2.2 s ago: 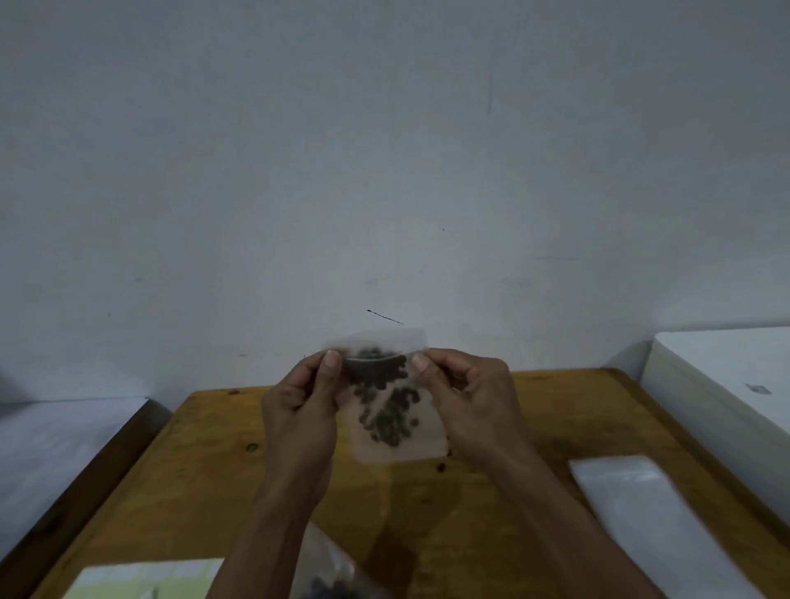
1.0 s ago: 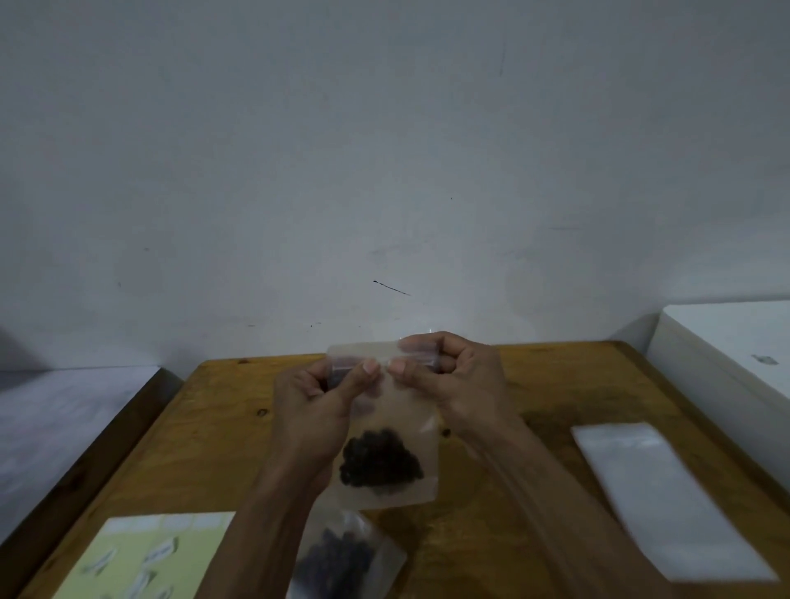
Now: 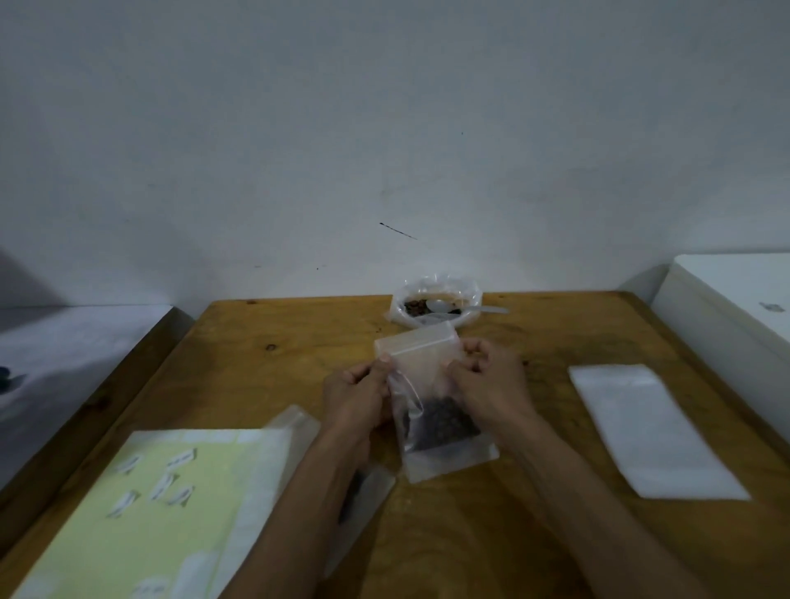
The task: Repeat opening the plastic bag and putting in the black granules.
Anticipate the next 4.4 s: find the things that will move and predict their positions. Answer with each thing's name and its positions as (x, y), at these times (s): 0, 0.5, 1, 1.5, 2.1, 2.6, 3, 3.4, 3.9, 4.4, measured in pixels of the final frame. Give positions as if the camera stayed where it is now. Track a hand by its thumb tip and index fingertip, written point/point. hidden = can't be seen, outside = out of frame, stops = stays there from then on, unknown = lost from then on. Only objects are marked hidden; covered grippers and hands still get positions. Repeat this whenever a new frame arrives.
clear zip bag with black granules: (432, 403) (427, 451) (419, 500) (418, 438) stops
clear zip bag: (650, 431) (650, 431) (650, 431) (650, 431) (632, 431) (636, 387) (480, 352) (410, 300) (423, 309) (430, 317)
left hand: (390, 360)/(400, 370) (397, 401)/(384, 381) (403, 446)/(367, 401) (515, 386)/(479, 357) (615, 398)/(584, 378) (614, 321)/(617, 332) (491, 290)/(490, 304) (411, 245)/(411, 283) (410, 263)/(423, 281) (422, 267)/(432, 283)
right hand: (444, 361)/(447, 348) (445, 402)/(462, 367) (430, 438)/(437, 406) (561, 373)/(578, 355) (647, 393)/(678, 370) (678, 330)/(674, 331) (516, 283)/(508, 283) (423, 277)/(415, 280) (426, 281)/(417, 273) (438, 280)/(427, 279)

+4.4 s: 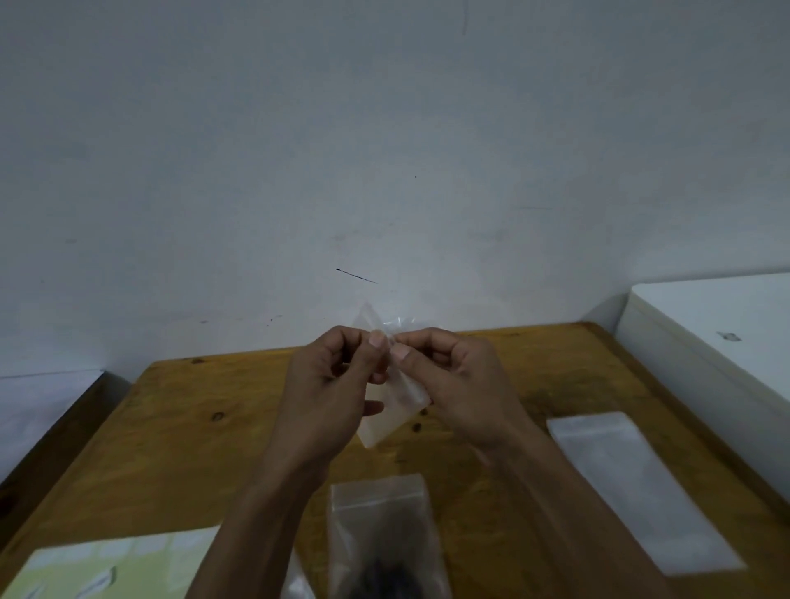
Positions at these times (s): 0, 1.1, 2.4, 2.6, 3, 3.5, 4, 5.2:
clear zip bag: (390, 390) (379, 374) (371, 384) (379, 382) (366, 386) (369, 387) (349, 397) (359, 416)
left hand: (378, 334)/(390, 349) (375, 366)/(364, 397) (407, 435)/(370, 337) (420, 437)/(377, 325) (408, 417)/(363, 338) (410, 416)/(368, 318) (389, 423)/(358, 337) (408, 403)/(372, 344)
right hand: (397, 347)/(385, 344) (403, 345)/(396, 342) (391, 383)/(366, 348) (390, 379)/(367, 341) (384, 367)/(377, 347) (395, 358)/(373, 350) (450, 337)/(445, 328) (449, 345)/(444, 340)

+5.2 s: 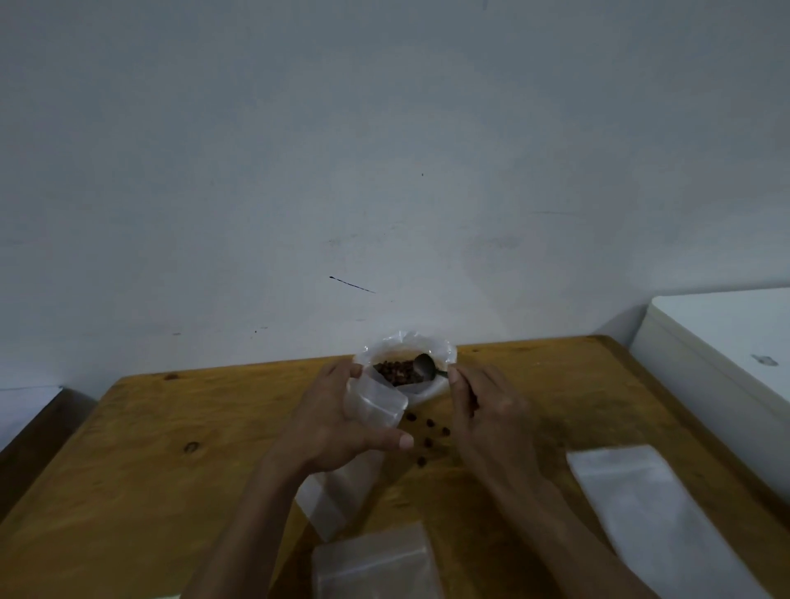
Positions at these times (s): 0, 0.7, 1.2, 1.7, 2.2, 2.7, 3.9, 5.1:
metal spoon: (438, 372) (438, 382) (448, 363) (424, 374) (433, 370) (443, 373) (436, 365) (437, 356)
right hand: (460, 372)/(453, 364) (472, 375)/(457, 376) (487, 359)/(475, 362) (469, 351)/(453, 357) (459, 367)/(445, 367) (480, 368)/(466, 373) (449, 399)/(437, 385) (452, 352)/(442, 353)

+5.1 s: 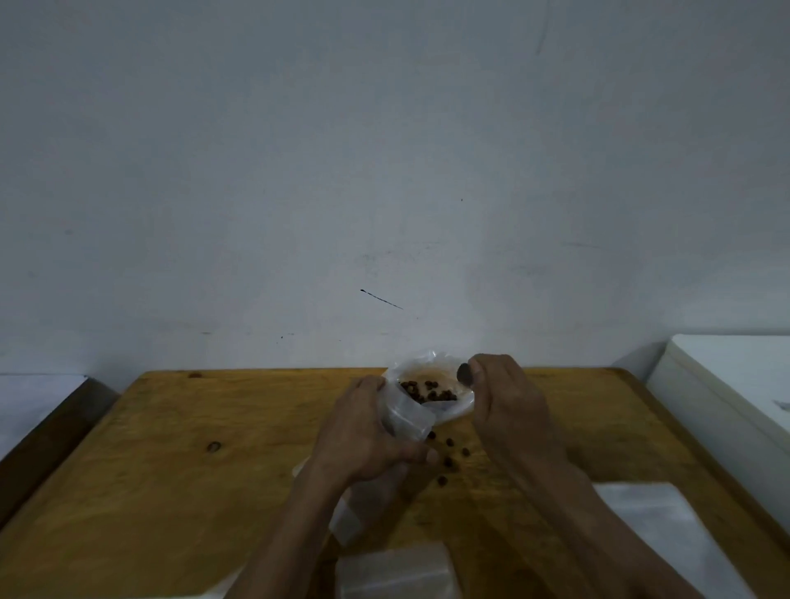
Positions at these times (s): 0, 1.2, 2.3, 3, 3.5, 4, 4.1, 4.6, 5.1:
clear zip bag: (379, 479) (379, 479) (380, 477) (380, 479) (381, 478) (385, 479) (384, 479) (377, 401) (361, 392)
metal spoon: (467, 375) (466, 394) (474, 394) (479, 398) (469, 398) (469, 381) (467, 382) (493, 341) (469, 410)
left hand: (439, 454)/(386, 373) (437, 453)/(384, 370) (439, 453)/(388, 371) (441, 453)/(387, 372) (441, 453)/(385, 370) (442, 453)/(385, 371) (441, 449)/(384, 367) (422, 400)/(351, 319) (408, 394)/(337, 306)
right hand: (481, 373)/(471, 373) (489, 393)/(476, 387) (497, 397)/(486, 391) (516, 392)/(498, 391) (519, 396)/(498, 391) (529, 368)/(509, 366) (516, 356)/(493, 363) (548, 330)/(524, 326) (482, 400)/(496, 349)

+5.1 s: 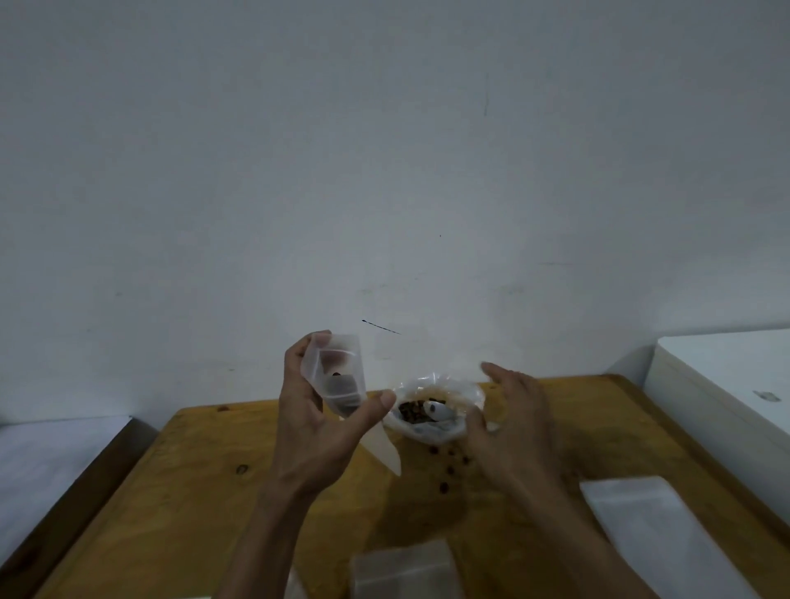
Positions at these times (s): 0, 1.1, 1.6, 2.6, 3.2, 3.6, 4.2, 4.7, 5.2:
clear zip bag: (348, 395) (398, 440) (396, 536) outside outside stops
clear zip bag: (660, 541) (660, 541) (660, 541) (660, 541) (660, 541) (660, 541) (628, 567) (613, 512) (421, 450)
left hand: (391, 399)/(334, 334) (373, 381)/(382, 382) (378, 441)/(382, 443) outside/(197, 567) (306, 541)/(278, 511) (498, 471)/(474, 443) (623, 513)/(595, 481) (626, 465)/(616, 454) (439, 385)/(407, 409)
right hand: (468, 406)/(476, 361) (415, 394)/(418, 369) (416, 444)/(410, 444) outside/(294, 545) (362, 527)/(370, 501) (553, 459)/(560, 449) (658, 502)/(679, 473) (676, 441)/(684, 435) (465, 400)/(463, 404)

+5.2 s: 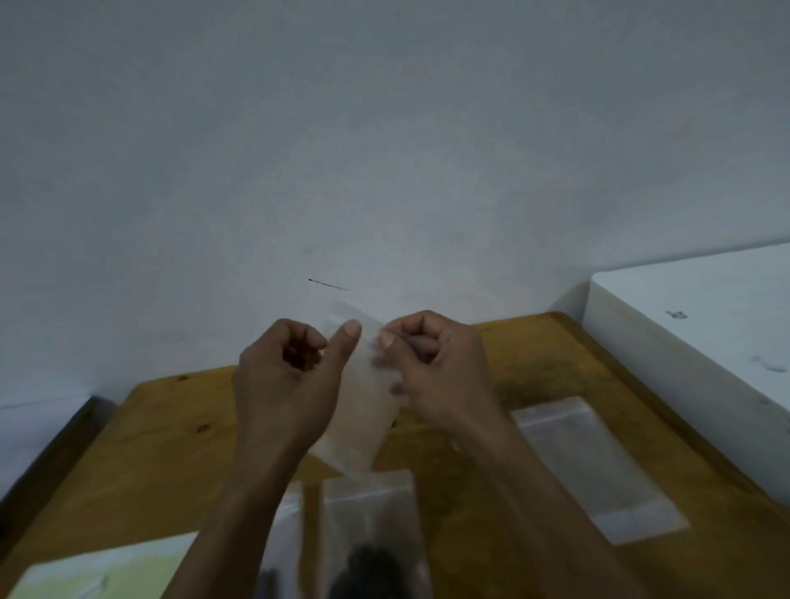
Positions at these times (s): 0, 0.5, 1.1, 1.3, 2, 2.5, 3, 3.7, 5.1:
clear zip bag: (362, 389) (256, 402) (310, 377) (322, 358) (310, 382) (302, 385) (315, 394) (325, 410) (327, 406)
metal spoon: (425, 367) (425, 367) (425, 367) (425, 367) (425, 367) (425, 367) (413, 360) (399, 343) (399, 342)
left hand: (353, 320)/(329, 346) (265, 342)/(278, 371) (315, 367)/(316, 388) (329, 373)/(319, 398) (362, 430)/(314, 324) (342, 423)/(312, 354) (356, 396)/(328, 338) (373, 398)/(343, 344) (372, 398)/(345, 342)
right hand: (383, 333)/(382, 338) (275, 363)/(270, 358) (333, 359)/(325, 377) (362, 339)/(351, 354) (318, 368)/(312, 351) (292, 404)/(303, 371) (414, 360)/(432, 359) (407, 351)/(400, 342) (412, 348)/(408, 340)

